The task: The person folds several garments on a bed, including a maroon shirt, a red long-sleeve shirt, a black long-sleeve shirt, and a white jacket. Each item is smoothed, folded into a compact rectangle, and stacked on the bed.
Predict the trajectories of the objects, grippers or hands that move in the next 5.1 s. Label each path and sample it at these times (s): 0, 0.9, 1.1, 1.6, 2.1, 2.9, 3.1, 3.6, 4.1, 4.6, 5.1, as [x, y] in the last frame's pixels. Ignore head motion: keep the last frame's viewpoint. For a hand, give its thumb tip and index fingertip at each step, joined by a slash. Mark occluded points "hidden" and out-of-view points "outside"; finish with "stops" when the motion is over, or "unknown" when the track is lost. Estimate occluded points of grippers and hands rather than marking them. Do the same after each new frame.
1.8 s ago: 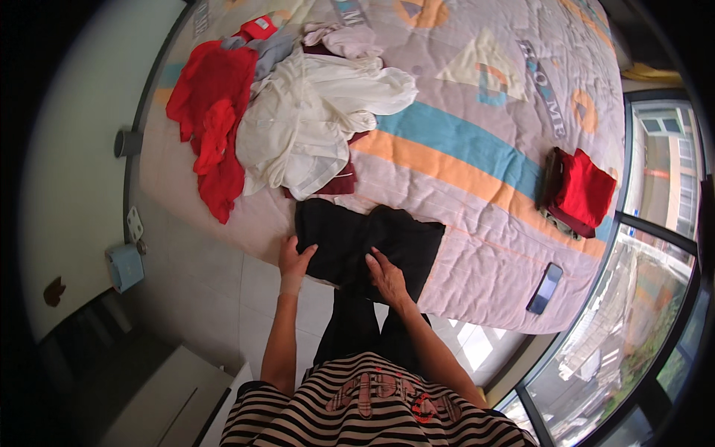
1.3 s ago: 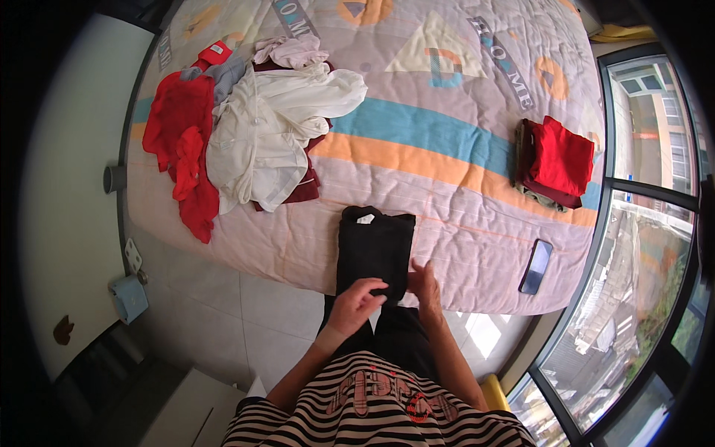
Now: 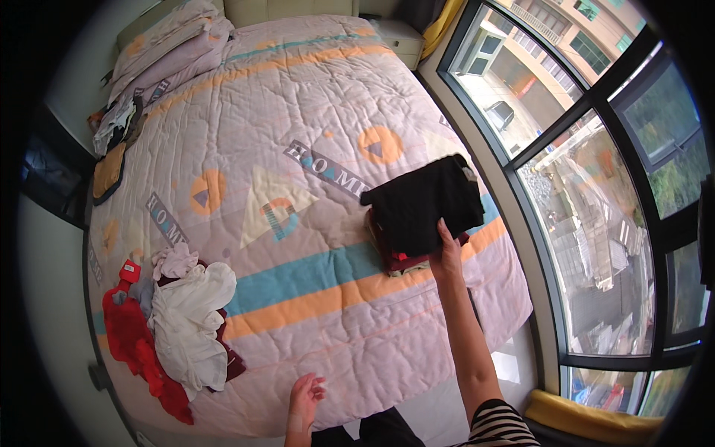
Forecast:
white jacket with pink and blue panels: [190, 324] [191, 328] [193, 331] [238, 355] [290, 348] [411, 361] [422, 367] [444, 334] [62, 159] [113, 305] [214, 323]
left hand: [307, 380]/[311, 374] [199, 367]/[190, 367] [188, 364]/[184, 362] [338, 409]/[340, 402] outside/[311, 440] [353, 430]/[349, 417] [337, 377]/[302, 346] [235, 307]/[229, 302] unknown
right hand: [443, 223]/[433, 217] [411, 227]/[414, 214] [387, 289]/[386, 279] [282, 340]/[272, 349] [353, 305]/[331, 293] [590, 375]/[581, 344] [609, 389]/[615, 353] [687, 239]/[675, 215] unknown

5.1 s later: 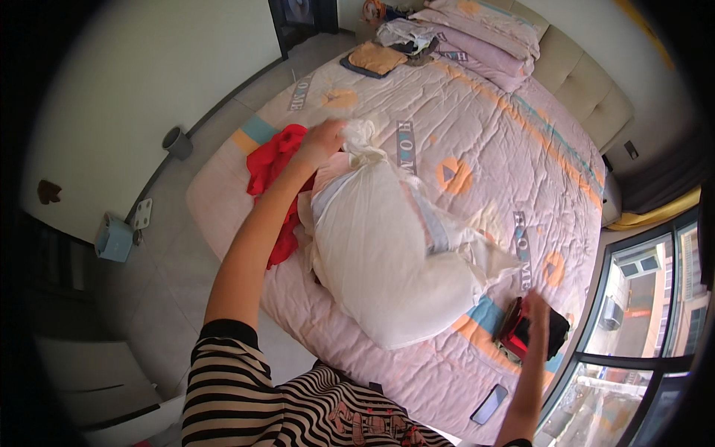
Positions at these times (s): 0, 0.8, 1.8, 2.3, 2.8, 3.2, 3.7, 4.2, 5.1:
white jacket with pink and blue panels: [385, 251] [397, 274] [420, 298] [426, 299] [468, 294] [446, 323] [409, 326] [408, 329] [425, 352]
left hand: [341, 134]/[346, 121] [311, 313]/[310, 307] [412, 207]/[417, 191] [401, 202]/[408, 200] [419, 159]/[438, 156] [351, 216]/[364, 217] [351, 269]/[352, 267] [402, 267]/[406, 261] [359, 290]/[366, 280]
right hand: [532, 292]/[528, 298] [477, 364]/[473, 361] [462, 398]/[457, 404] [503, 300]/[513, 286] [540, 311]/[544, 309] [479, 374]/[482, 374] [456, 383]/[457, 384] [481, 357]/[478, 359] [485, 412]/[490, 411]

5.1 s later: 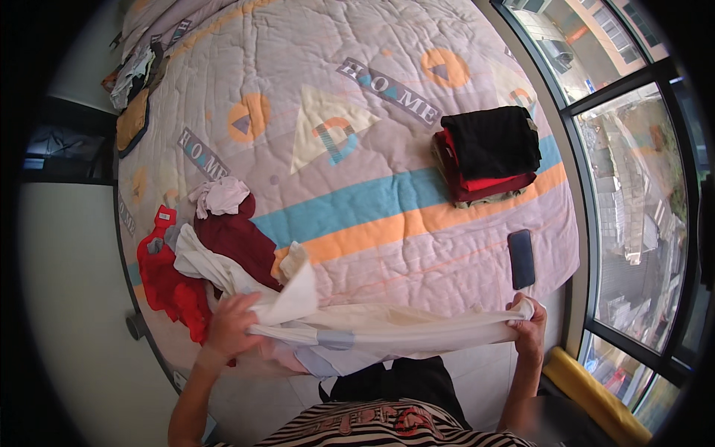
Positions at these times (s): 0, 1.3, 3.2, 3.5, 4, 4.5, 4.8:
white jacket with pink and blue panels: [363, 330] [324, 230] [333, 258] [343, 263] [359, 264] [364, 250] [355, 262]
left hand: [261, 331]/[255, 319] [376, 308]/[373, 290] [233, 370]/[231, 366] [269, 425]/[270, 425] [342, 411]/[342, 405] [324, 332]/[324, 327] [278, 292]/[281, 284]
right hand: [508, 314]/[514, 303] [393, 260]/[403, 256] [473, 261]/[471, 260] [478, 254]/[474, 250] [484, 241]/[481, 239] [482, 241]/[480, 242] [482, 247]/[480, 247]

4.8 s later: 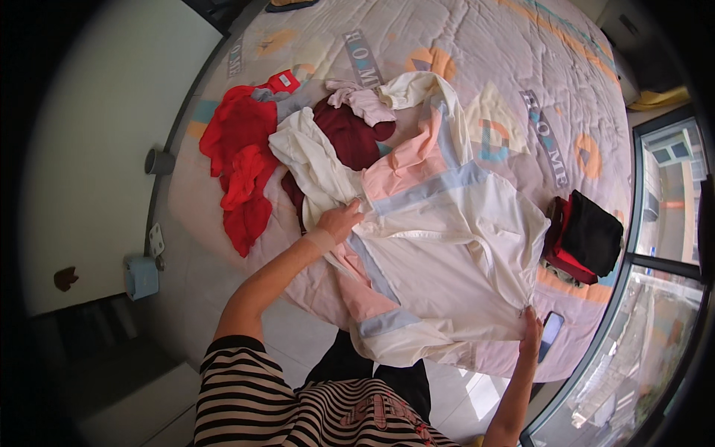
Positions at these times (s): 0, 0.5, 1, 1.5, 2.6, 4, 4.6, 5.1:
white jacket with pink and blue panels: [436, 246] [436, 244] [438, 240] [430, 243] [444, 270] [484, 355] [500, 332] outside
left hand: [350, 220]/[357, 216] [344, 192]/[352, 188] [357, 165]/[368, 162] [351, 186]/[361, 183] [287, 202]/[299, 190] [260, 194]/[263, 175] [389, 292]/[395, 283] [118, 251]/[113, 220]
right hand: [531, 307]/[525, 307] [536, 317]/[529, 316] [538, 324]/[532, 321] [532, 322]/[528, 321] [545, 321]/[549, 312] unknown

